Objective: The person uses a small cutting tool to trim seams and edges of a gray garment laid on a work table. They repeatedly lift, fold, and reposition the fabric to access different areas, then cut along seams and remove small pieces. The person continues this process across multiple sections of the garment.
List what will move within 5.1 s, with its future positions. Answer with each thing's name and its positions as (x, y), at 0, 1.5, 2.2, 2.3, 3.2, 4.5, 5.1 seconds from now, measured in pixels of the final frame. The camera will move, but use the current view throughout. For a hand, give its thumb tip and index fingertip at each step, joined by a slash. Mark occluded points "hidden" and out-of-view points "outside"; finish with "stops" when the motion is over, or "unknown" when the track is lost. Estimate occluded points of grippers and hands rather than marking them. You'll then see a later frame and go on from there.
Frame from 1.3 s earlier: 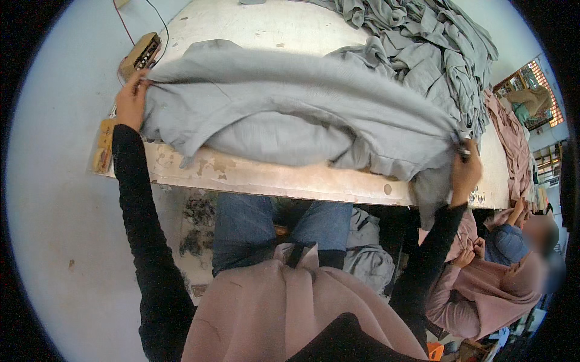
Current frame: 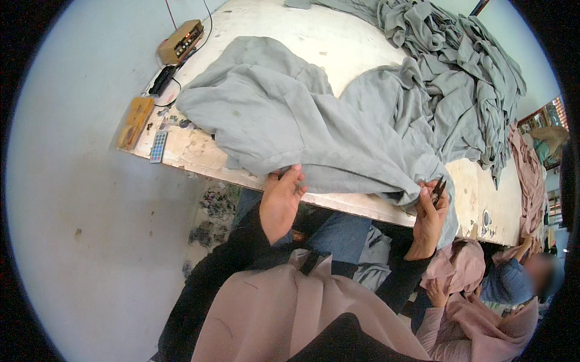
small black thread snips: (439, 190) (323, 179) (317, 180) (317, 180) (354, 192) (345, 189) (397, 181)
left hand: (291, 168)/(290, 163) (291, 188)/(296, 178) (291, 189)/(298, 182) (291, 188)/(299, 181) (297, 189)/(304, 178) (290, 187)/(296, 174) (253, 145)/(256, 136)
right hand: (424, 188)/(428, 184) (317, 185)/(323, 171) (313, 187)/(319, 168) (312, 187)/(318, 168) (321, 184)/(337, 165) (336, 191)/(342, 182) (384, 186)/(401, 172)

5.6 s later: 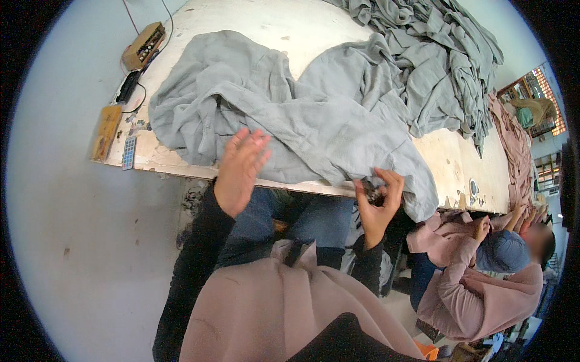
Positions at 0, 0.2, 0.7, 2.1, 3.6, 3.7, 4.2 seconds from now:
gray garment: (295, 122) (297, 122) (305, 125) (299, 114) (310, 138) stops
small black thread snips: (372, 192) (362, 185) (386, 193) (424, 184) (401, 167) (398, 167) (348, 211)
left hand: (250, 141)/(248, 128) (300, 179)/(305, 168) (327, 177)/(334, 166) (237, 119)/(231, 99) (330, 193)/(329, 167) (333, 195)/(332, 170) (341, 197)/(333, 171)
right hand: (361, 182)/(375, 172) (360, 184)/(365, 169) (377, 175)/(383, 181) (409, 181)/(418, 163) (381, 169)/(384, 168) (378, 167)/(381, 165) (348, 203)/(356, 185)

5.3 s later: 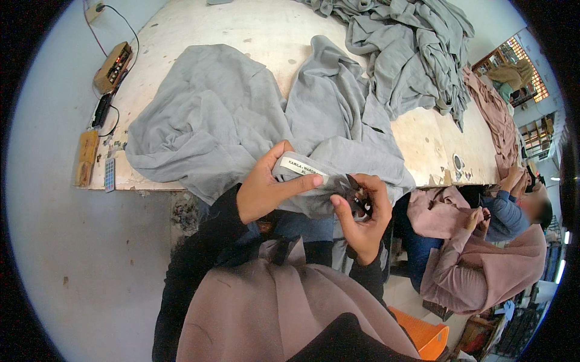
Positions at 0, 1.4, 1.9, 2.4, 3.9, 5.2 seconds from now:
gray garment: (276, 134) (274, 136) (271, 142) (272, 141) (267, 141) (260, 138)
small black thread snips: (357, 197) (346, 192) (398, 162) (339, 168) (316, 165) (268, 170)
left hand: (318, 184)/(301, 168) (315, 190)/(300, 173) (234, 163)/(217, 153) (208, 134)/(236, 132) (207, 118)/(232, 124) (209, 117)/(239, 127)
right hand: (334, 194)/(347, 178) (330, 191)/(342, 188) (380, 155)/(384, 169) (320, 165)/(333, 155) (297, 163)/(307, 152) (276, 178)/(267, 160)

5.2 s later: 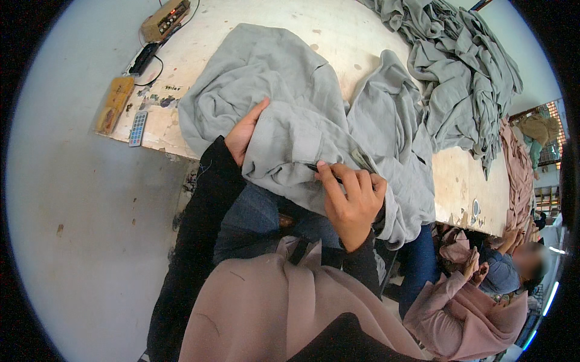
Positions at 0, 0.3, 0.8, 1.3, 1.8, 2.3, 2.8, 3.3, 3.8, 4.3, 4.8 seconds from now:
gray garment: (313, 134) (313, 133) (313, 131) (319, 131) (318, 131) (315, 129) (314, 128) (313, 128) (314, 129) (314, 129) (325, 144)
small black thread snips: (321, 171) (327, 175) (321, 171) (356, 161) (345, 184) (337, 172) (318, 164) (324, 167) (322, 164) (307, 177) (386, 239)
left hand: (267, 98)/(292, 116) (267, 97)/(293, 115) (264, 94)/(287, 109) (298, 149)/(307, 120) (293, 145)/(301, 112) (299, 149)/(298, 110) (297, 146)/(299, 111) (298, 148)/(299, 112) (298, 152)/(297, 110) (297, 151)/(296, 107) (275, 120)/(276, 94)
right hand: (326, 181)/(324, 161) (321, 179)/(315, 160) (323, 178)/(329, 160) (344, 160)/(358, 148) (334, 166)/(337, 157) (323, 173)/(335, 160) (314, 168)/(323, 160) (319, 168)/(325, 161) (319, 164)/(326, 158) (304, 168)/(312, 152) (384, 241)/(395, 226)

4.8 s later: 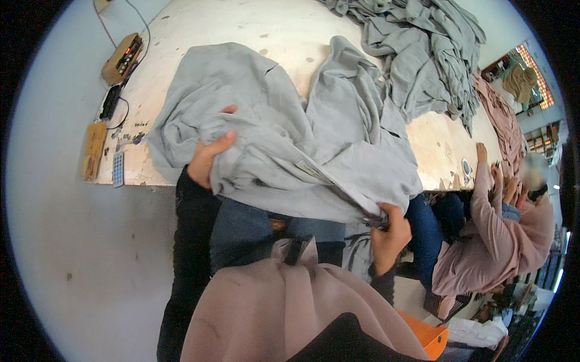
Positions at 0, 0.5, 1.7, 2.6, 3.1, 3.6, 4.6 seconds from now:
gray garment: (290, 143) (293, 142) (310, 140) (300, 142) stops
small black thread snips: (377, 221) (395, 154) (407, 214) (382, 200) (386, 214) (379, 221) (375, 197)
left hand: (235, 132)/(233, 108) (277, 129)/(272, 85) (349, 194)/(349, 152) (350, 198)/(354, 154) (352, 200)/(354, 153) (356, 203)/(360, 167) (356, 201)/(359, 166)
right hand: (376, 223)/(383, 206) (374, 150)/(373, 164) (391, 199)/(394, 193) (378, 205)/(386, 191) (370, 213)/(380, 197) (376, 214)/(379, 195) (376, 206)/(384, 196)

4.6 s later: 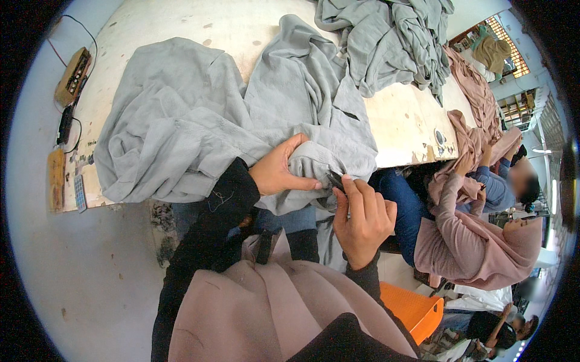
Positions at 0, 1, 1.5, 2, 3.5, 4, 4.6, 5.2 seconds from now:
gray garment: (249, 131) (248, 133) (241, 124) (234, 123) (241, 128) (242, 132) (293, 77) (236, 123)
small black thread snips: (338, 182) (340, 199) (386, 85) (370, 158) (327, 165) (370, 162) (517, 88) (334, 94)
left hand: (318, 188)/(318, 150) (322, 175)/(320, 139) (277, 111)/(286, 103) (265, 125)/(260, 113) (269, 143)/(258, 136) (230, 149)/(217, 95) (161, 2)/outside (237, 88)/(244, 53)
right hand: (341, 191)/(347, 180) (337, 195)/(354, 176) (357, 83)/(374, 78) (330, 145)/(328, 136) (309, 160)/(321, 154) (369, 166)/(379, 142) (492, 73)/(496, 69) (330, 94)/(320, 71)

